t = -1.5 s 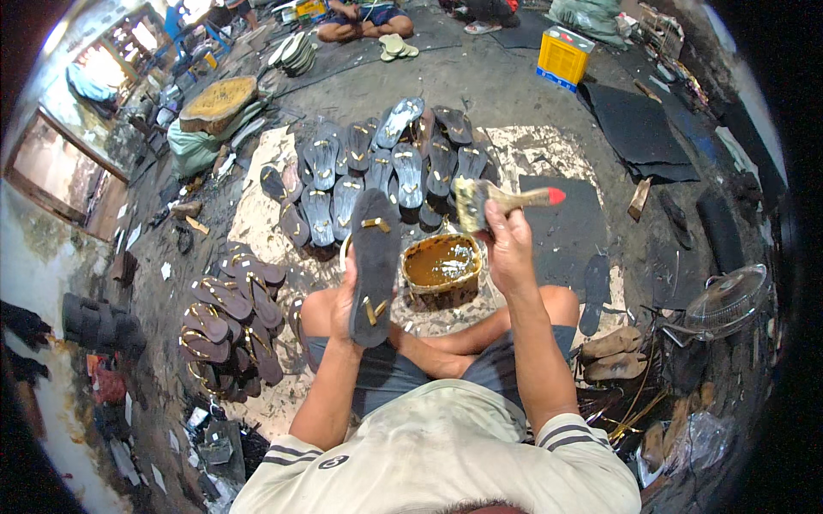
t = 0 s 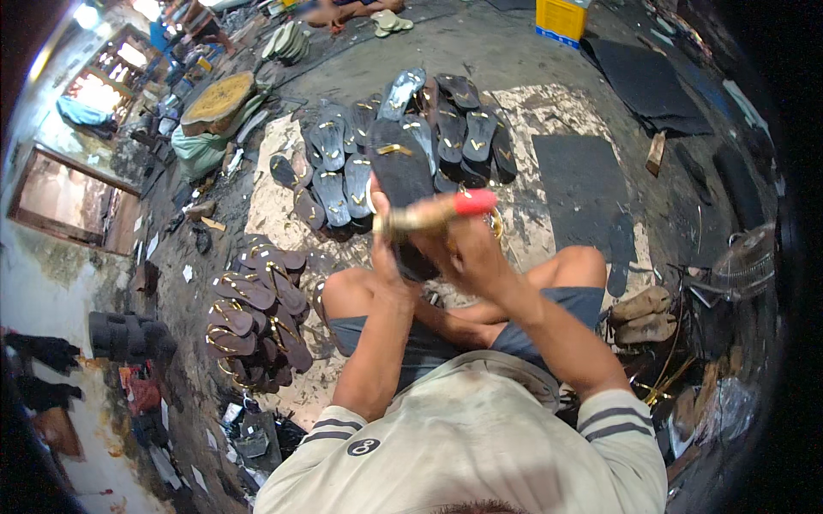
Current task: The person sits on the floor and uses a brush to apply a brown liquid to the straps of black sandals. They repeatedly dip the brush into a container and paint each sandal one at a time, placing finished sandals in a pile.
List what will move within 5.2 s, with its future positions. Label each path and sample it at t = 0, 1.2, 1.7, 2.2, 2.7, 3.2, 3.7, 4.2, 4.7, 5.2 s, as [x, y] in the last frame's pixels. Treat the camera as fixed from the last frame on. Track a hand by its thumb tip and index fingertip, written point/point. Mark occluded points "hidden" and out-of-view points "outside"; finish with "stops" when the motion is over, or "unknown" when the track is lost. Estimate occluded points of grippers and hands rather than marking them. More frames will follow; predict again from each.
wooden brush with red tip: [431, 213] [478, 175] [535, 211] [584, 210] [460, 218] [531, 189] [465, 151] [453, 147] [433, 226] [409, 189]
black sandal with gold straps: [404, 193] [443, 254] [380, 228] [352, 153] stops
black sandal with gold straps: hidden hidden hidden hidden [316, 304] [322, 304] [380, 259] [415, 269] [383, 238] [402, 226]
left hand: [372, 198]/[391, 172] [411, 248]/[428, 221] [358, 223]/[389, 212] [320, 193]/[326, 192] [345, 319]/[324, 314] [336, 327]/[318, 307] [347, 257]/[373, 234] [377, 265]/[394, 240] [348, 238]/[378, 213] [366, 219]/[401, 193]
right hand: [419, 236]/[413, 213] [453, 206]/[454, 183] [518, 226]/[512, 222] [566, 220]/[564, 221] [468, 231]/[467, 221] [529, 204]/[536, 199] [447, 170]/[442, 165] [435, 177]/[436, 166] [416, 261]/[413, 234] [405, 223]/[409, 210]

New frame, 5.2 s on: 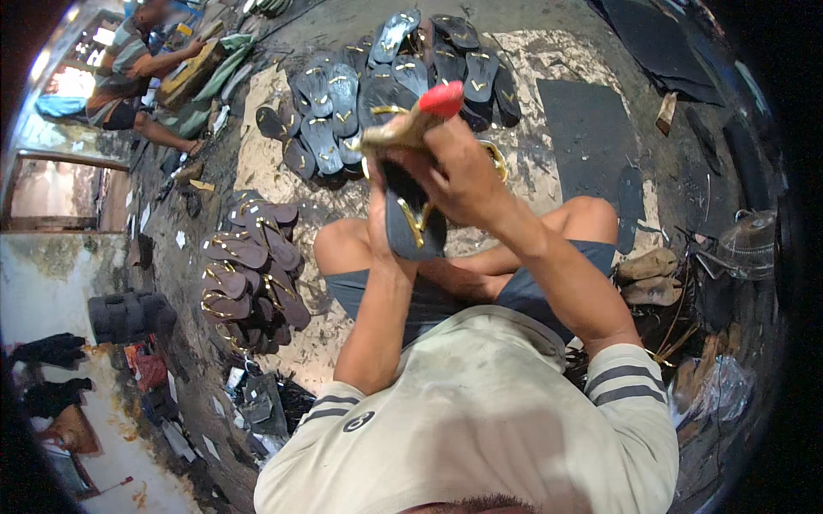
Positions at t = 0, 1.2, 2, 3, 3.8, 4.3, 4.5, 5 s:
wooden brush with red tip: [409, 126] [533, 143] [564, 132] [466, 94] [423, 124] [595, 164] [596, 164] [584, 133]
black sandal with gold straps: [401, 167] [390, 74] stops
black sandal with gold straps: hidden [267, 243] [305, 226] [409, 224] [425, 189] [431, 83] [432, 63] [432, 63]
left hand: [360, 161]/[400, 131] [282, 241]/[268, 241] [306, 239]/[311, 216] [370, 222]/[390, 194] [386, 176]/[403, 142] [403, 89]/[421, 90] [370, 92]/[378, 94] [228, 268]/[213, 270]
right hand: [405, 164]/[410, 150] [517, 153]/[515, 155] [539, 147]/[546, 146] [448, 124]/[444, 101] [427, 163]/[432, 142] [568, 179]/[562, 177] [570, 176]/[570, 183] [571, 142]/[567, 142]

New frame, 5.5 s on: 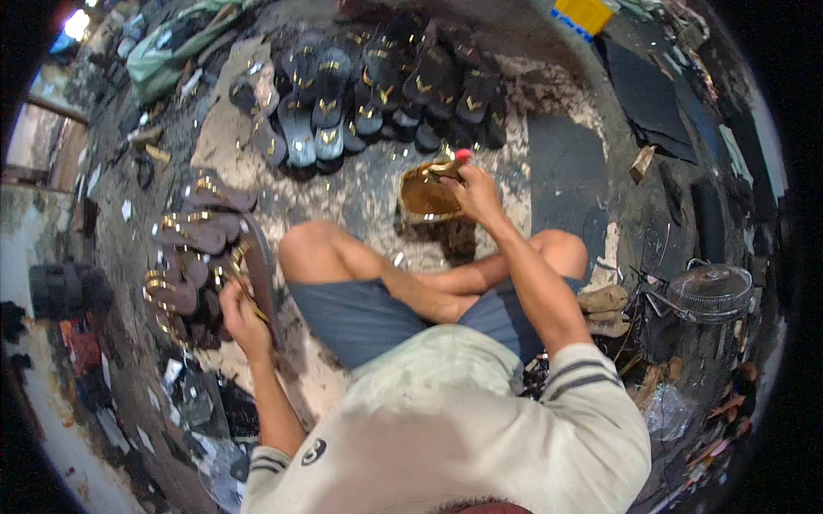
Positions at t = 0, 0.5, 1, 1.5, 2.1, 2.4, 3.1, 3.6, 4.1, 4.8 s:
wooden brush with red tip: [447, 168] [569, 153] [433, 221] [524, 140] [436, 252] [431, 211] [613, 231] [588, 199] [473, 175] [544, 141]
black sandal with gold straps: [255, 276] [257, 259] [408, 220] [446, 261] [414, 174] [422, 183] [473, 71] stops
black sandal with gold straps: hidden hidden hidden hidden hidden hidden hidden [168, 262] [174, 287] [324, 222]
left hand: [239, 296]/[238, 282] [245, 261]/[246, 239] [356, 204]/[393, 184] [372, 239]/[395, 199] [345, 167]/[381, 147] [344, 169]/[390, 152] [410, 81]/[425, 89] [197, 228]/[164, 232] [175, 277]/[164, 272] [298, 223]/[324, 204]
right hand: [448, 177]/[455, 172] [552, 157]/[549, 156] [417, 232]/[417, 205] [501, 152]/[492, 144] [423, 269]/[424, 248] [417, 230]/[417, 209] [597, 234]/[591, 221] [573, 203]/[565, 197] [455, 186]/[461, 177] [521, 152]/[511, 154]

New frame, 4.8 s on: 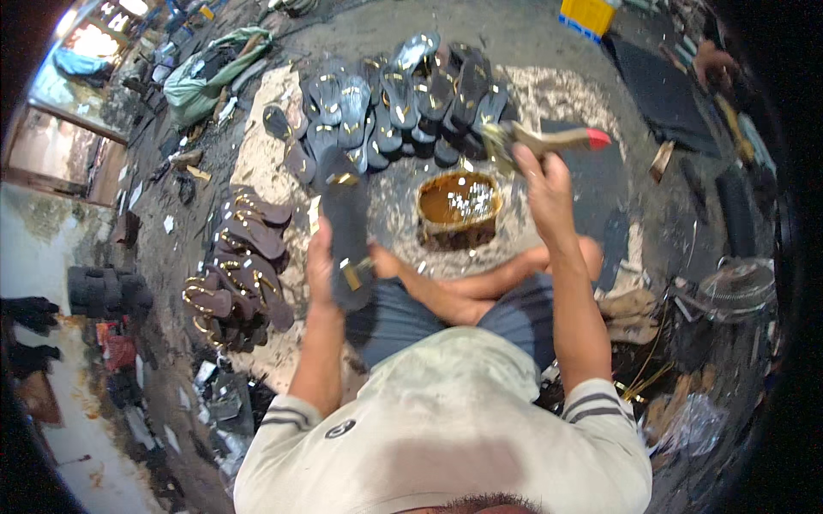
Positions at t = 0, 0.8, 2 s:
wooden brush with red tip: [540, 141] [492, 138] [412, 168]
black sandal with gold straps: [345, 229] [403, 239] [389, 186]
left hand: [320, 228]/[345, 214] [368, 235]/[396, 211] [353, 186]/[394, 165]
right hand: [517, 154]/[512, 158] [468, 156]/[462, 143] [402, 218]/[402, 193]

